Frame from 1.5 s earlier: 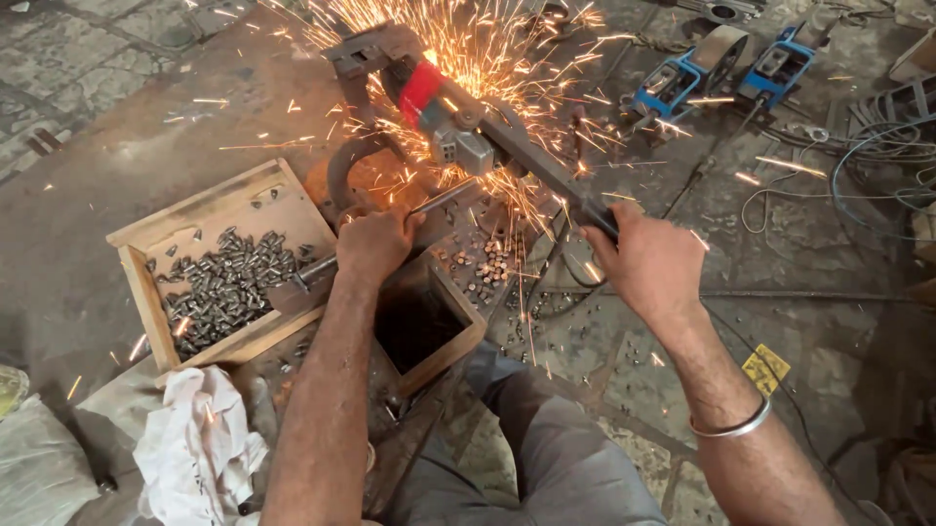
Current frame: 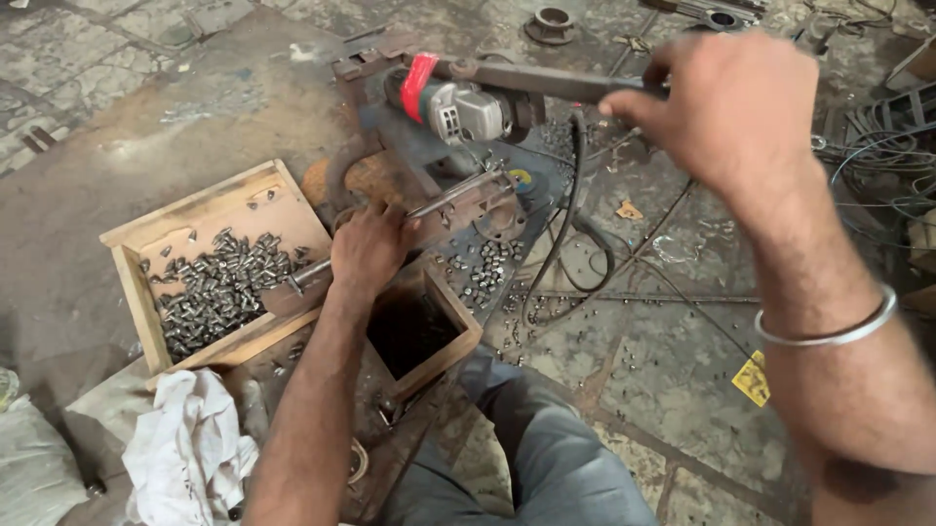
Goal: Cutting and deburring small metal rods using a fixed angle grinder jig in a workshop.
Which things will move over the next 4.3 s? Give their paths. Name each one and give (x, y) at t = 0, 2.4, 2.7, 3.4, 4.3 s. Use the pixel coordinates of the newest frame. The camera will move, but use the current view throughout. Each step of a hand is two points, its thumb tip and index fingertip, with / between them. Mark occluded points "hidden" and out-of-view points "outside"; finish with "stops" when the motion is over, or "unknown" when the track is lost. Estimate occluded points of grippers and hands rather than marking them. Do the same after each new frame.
long steel holder rod: (395, 226) (288, 346) (349, 315) (483, 269) (485, 277)
left hand: (417, 223)/(398, 223) (300, 379)/(297, 353) (349, 364)/(352, 339) (487, 242)/(495, 251) (494, 258)/(497, 265)

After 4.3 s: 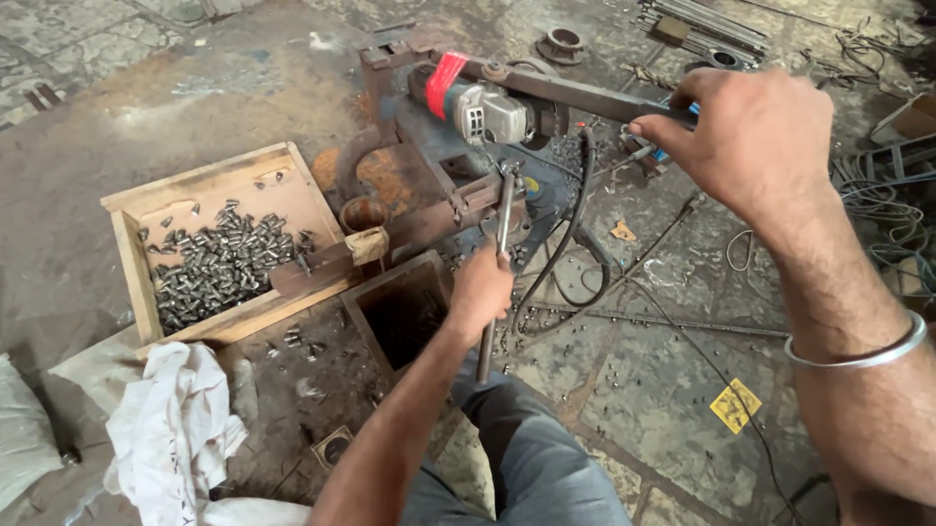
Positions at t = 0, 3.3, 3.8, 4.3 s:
angle grinder with red tape and lever handle: (505, 105) (534, 97) stops
long steel holder rod: (496, 275) (319, 308) stops
small metal pin: hidden hidden (357, 283) (311, 263)
left hand: (507, 256)/(508, 264) (439, 320)/(441, 317) (344, 287)/(354, 256) (293, 257)/(294, 251)
right hand: (633, 132)/(688, 97) (676, 119)/(673, 133) unknown

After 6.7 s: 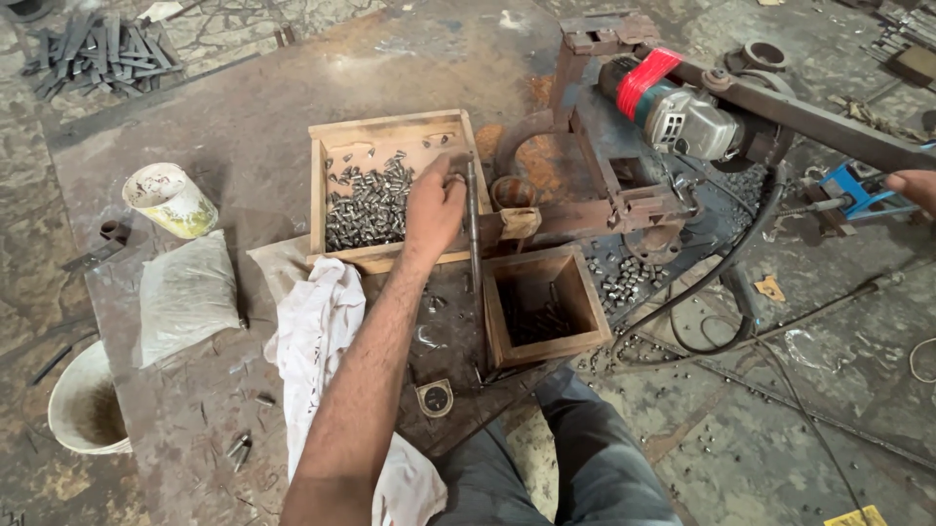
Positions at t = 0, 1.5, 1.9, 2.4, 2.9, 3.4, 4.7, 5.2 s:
angle grinder with red tape and lever handle: (708, 114) (708, 115) (714, 121) (720, 119) (721, 116) (696, 128) (682, 144) (691, 143)
long steel holder rod: (475, 266) (470, 270) (533, 245) (568, 204) (574, 197) stops
left hand: (458, 178)/(462, 154) (472, 302)/(466, 288) (494, 270)/(491, 255) (546, 215)/(541, 204) (557, 206)/(553, 199) (562, 209)/(561, 200) (584, 205)/(566, 202) (587, 206)/(566, 205)
right hand: (877, 181)/(869, 204) (920, 200)/outside (881, 191)/outside (860, 189)/outside (856, 192)/outside (814, 225)/(877, 221) (776, 277)/(820, 265) (770, 276)/(817, 281)

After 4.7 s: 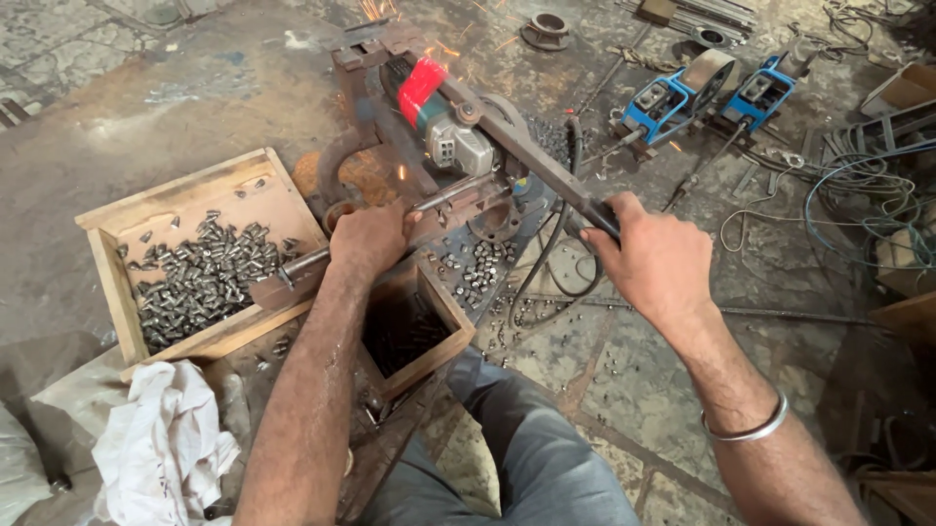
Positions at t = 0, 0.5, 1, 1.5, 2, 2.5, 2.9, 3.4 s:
left hand: (416, 214)/(401, 215) (418, 214)/(401, 218) (417, 214)/(397, 219) (419, 215)/(402, 215) (419, 214)/(398, 219) (418, 214)/(400, 214) (421, 212)/(403, 219) (430, 209)/(415, 204)
right hand: (585, 235)/(614, 212) (582, 234)/(617, 225) (583, 235)/(620, 227) (582, 237)/(618, 232) (583, 239)/(619, 235) (584, 239)/(617, 231) (589, 239)/(619, 229) (590, 240)/(628, 233)

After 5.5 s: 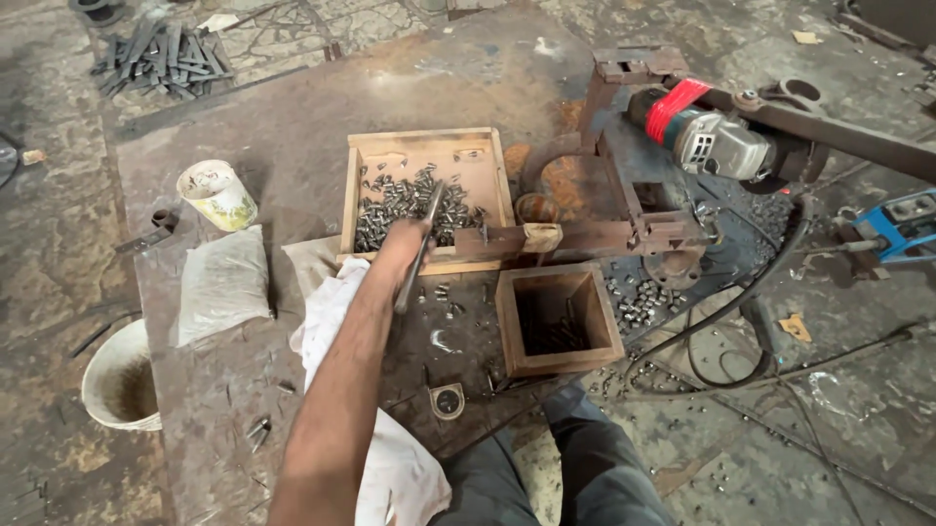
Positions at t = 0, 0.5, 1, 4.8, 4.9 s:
long steel holder rod: (420, 248) (409, 341) (554, 361) (493, 263) (493, 263)
left hand: (427, 220)/(431, 233) (408, 311)/(419, 317) (565, 333)/(577, 330) (561, 313)/(561, 314) (571, 296)/(570, 295)

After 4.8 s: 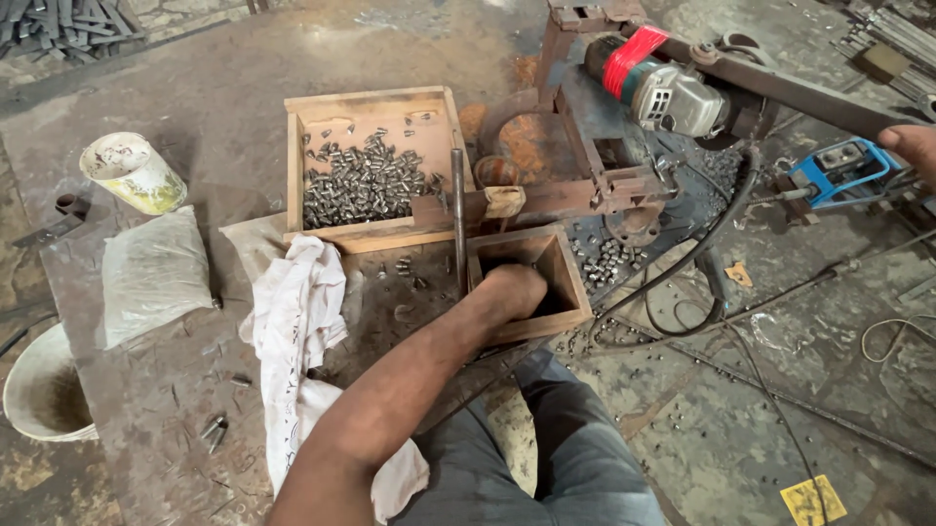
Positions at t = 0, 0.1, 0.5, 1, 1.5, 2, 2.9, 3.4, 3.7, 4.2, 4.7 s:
angle grinder with red tape and lever handle: hidden (694, 90) (692, 99) (690, 94) (693, 96) (693, 99) hidden hidden (731, 90) stops
long steel holder rod: (459, 248) (459, 248) (459, 248) (459, 248) (459, 248) (459, 248) (459, 248) (474, 235) (493, 215) (550, 183) (567, 167)
small metal pin: hidden hidden (437, 197) (414, 131) hidden hidden hidden hidden hidden hidden hidden
left hand: (526, 297)/(526, 298) (536, 279)/(535, 278) (423, 196)/(435, 194) (409, 142)/(423, 132) (454, 124)/(455, 127) (452, 137)/(461, 131) (443, 145)/(434, 134) (474, 270)/(470, 257) (467, 264)/(465, 245) (533, 194)/(532, 179) (557, 177)/(555, 167)

